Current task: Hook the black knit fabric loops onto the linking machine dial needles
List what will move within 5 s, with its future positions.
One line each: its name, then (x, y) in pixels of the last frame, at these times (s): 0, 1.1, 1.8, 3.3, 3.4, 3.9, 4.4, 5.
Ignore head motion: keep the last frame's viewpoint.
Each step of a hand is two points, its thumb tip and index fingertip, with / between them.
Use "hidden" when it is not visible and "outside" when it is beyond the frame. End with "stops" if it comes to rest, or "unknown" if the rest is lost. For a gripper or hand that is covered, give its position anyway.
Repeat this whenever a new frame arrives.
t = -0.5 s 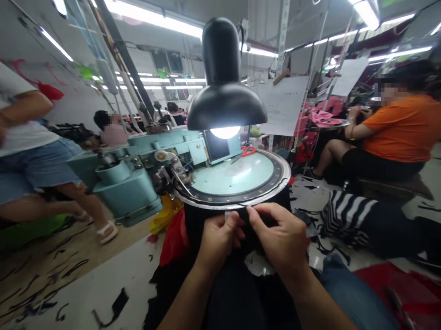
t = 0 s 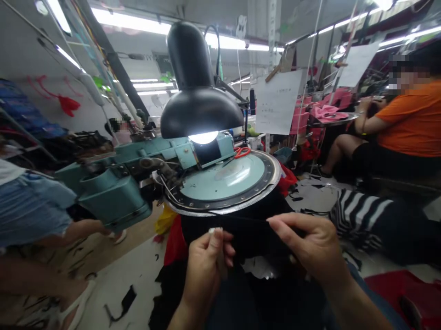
black knit fabric: (245, 240) (247, 232) (236, 228) (270, 211) (270, 208) (273, 209) (276, 204) (275, 200)
white three-pronged hand tool: (216, 235) (225, 229) (243, 237) (256, 175) (257, 175) (259, 175) (265, 168) (265, 168)
left hand: (221, 224)/(229, 237) (233, 222)/(239, 233) (254, 230)/(257, 249) (268, 184)/(257, 187) (270, 183)/(258, 186) (272, 181)/(262, 184) (276, 174)/(265, 177) (273, 174)/(265, 176)
right hand: (270, 221)/(266, 225) (260, 219)/(253, 220) (272, 204)/(272, 197) (281, 180)/(281, 180) (280, 183)/(281, 181) (283, 185)/(283, 186) (282, 173)/(280, 176) (283, 172)/(279, 171)

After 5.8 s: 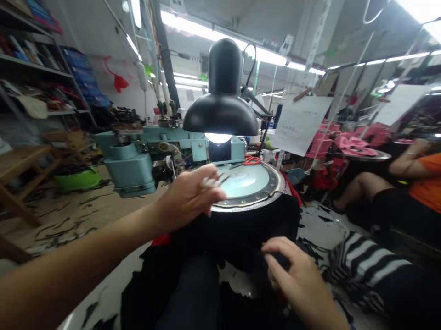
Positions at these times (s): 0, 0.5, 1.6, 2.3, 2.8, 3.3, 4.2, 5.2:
black knit fabric: (238, 234) (206, 233) (230, 238) (223, 238) (183, 240) (189, 233) (198, 232) (214, 235)
white three-pronged hand tool: (212, 182) (190, 220) (213, 214) (190, 230) (177, 210) (178, 216) (193, 218) (205, 216)
left hand: (236, 195)/(223, 196) (190, 216)/(197, 227) (217, 211)/(223, 230) (197, 224)/(200, 237) (179, 205)/(186, 220) (180, 207)/(189, 227) (198, 212)/(204, 233) (209, 214)/(213, 235)
right hand: (267, 250)/(261, 254) (209, 235)/(209, 219) (251, 227)/(251, 228) (253, 244)/(244, 239) (193, 241)/(187, 235) (204, 219)/(205, 217) (212, 215)/(209, 219) (231, 218)/(226, 219)

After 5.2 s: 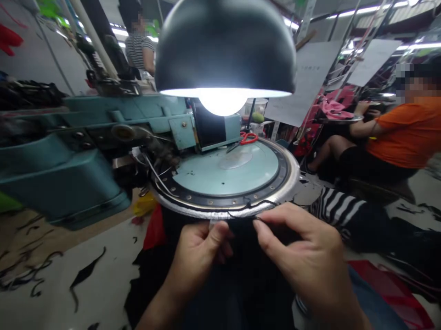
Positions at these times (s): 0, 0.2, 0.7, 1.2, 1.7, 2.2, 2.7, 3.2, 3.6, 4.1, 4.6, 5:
black knit fabric: (243, 252) (244, 251) (236, 246) (237, 241) (242, 243) (240, 245) (239, 246) (240, 243) (242, 244) (236, 249) (222, 250) (232, 252)
white three-pronged hand tool: (218, 225) (223, 227) (207, 265) (243, 183) (244, 182) (245, 184) (246, 185) (252, 184) (256, 185) (199, 264) (202, 257) (216, 255)
left hand: (228, 224)/(232, 244) (233, 227)/(236, 247) (218, 259)/(218, 270) (258, 206)/(246, 202) (252, 201)/(244, 201) (254, 205)/(243, 203) (252, 202)/(244, 201) (257, 201)/(245, 198) (262, 199)/(250, 198) (206, 228)/(212, 220) (206, 231)/(213, 220) (218, 228)/(225, 220)
right hand: (261, 223)/(256, 227) (257, 221)/(254, 227) (289, 216)/(292, 204) (270, 224)/(264, 216) (281, 210)/(276, 208) (273, 218)/(268, 214) (277, 213)/(273, 210) (278, 211)/(271, 210) (276, 207)/(270, 211) (253, 237)/(253, 236) (237, 230)/(234, 235) (250, 224)/(250, 226)

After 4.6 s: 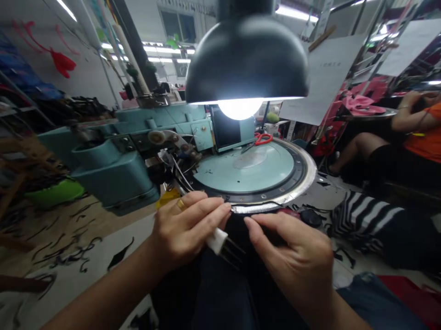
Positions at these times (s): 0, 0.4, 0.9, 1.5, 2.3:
black knit fabric: (238, 238) (247, 241) (255, 250) (255, 255) (257, 256)
white three-pronged hand tool: (220, 243) (232, 242) (242, 231) (254, 245) (260, 234)
left hand: (224, 221)/(230, 212) (234, 220)/(241, 212) (246, 214)/(249, 214) (250, 215)/(258, 211) (258, 219)/(264, 211)
right hand: (251, 222)/(249, 226) (263, 218)/(264, 221) (273, 218)/(269, 219) (273, 214)/(269, 216) (275, 214)/(272, 216)

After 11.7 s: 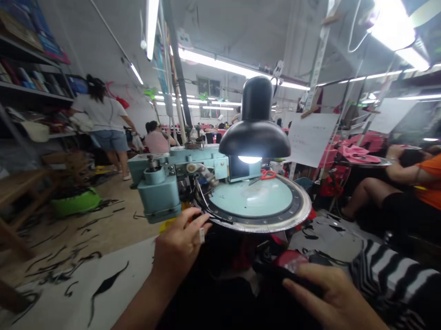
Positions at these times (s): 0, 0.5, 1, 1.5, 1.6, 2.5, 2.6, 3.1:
black knit fabric: (227, 289) (203, 274) (222, 292) (250, 290) (248, 290) (230, 308) (232, 308) (229, 316)
white three-pronged hand tool: (201, 236) (251, 306) (238, 269) (230, 241) (227, 236) (235, 250) stops
left hand: (204, 222)/(207, 214) outside/(268, 316) (264, 298)/(250, 293) (254, 238)/(255, 239) (250, 236)/(250, 238) (240, 234)/(244, 231) stops

